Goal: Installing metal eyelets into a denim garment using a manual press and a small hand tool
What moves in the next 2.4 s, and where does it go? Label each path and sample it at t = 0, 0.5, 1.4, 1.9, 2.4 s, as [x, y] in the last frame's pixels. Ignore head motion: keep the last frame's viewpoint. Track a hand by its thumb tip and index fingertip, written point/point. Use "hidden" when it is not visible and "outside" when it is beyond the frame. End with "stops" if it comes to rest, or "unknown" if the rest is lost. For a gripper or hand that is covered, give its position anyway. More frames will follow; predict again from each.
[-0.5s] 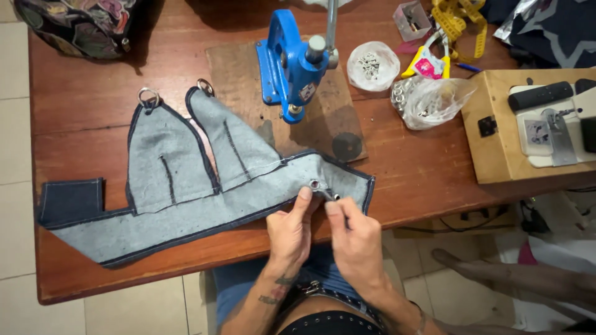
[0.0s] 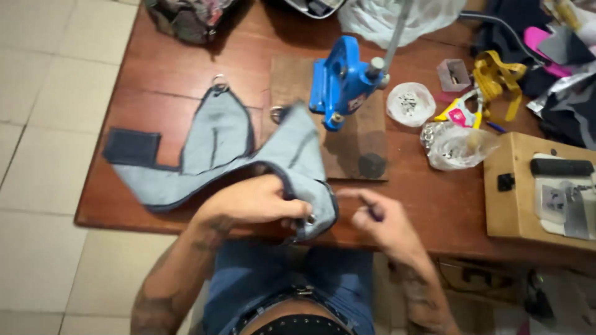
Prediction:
denim garment with metal rings: [250, 162] [265, 184] [265, 183] [266, 184] [269, 187]
small dark-blue-handled pliers: [374, 212] [360, 238] [358, 243] [361, 253] [354, 248]
left hand: [314, 217]/[309, 221] [306, 227]/[292, 238] [308, 242]/[302, 250] [316, 241]/[319, 241] [323, 243]/[326, 245]
right hand: [353, 211]/[346, 197] [336, 229]/[339, 240] [335, 237]/[336, 246] [356, 261]/[363, 242] [347, 262]/[369, 255]

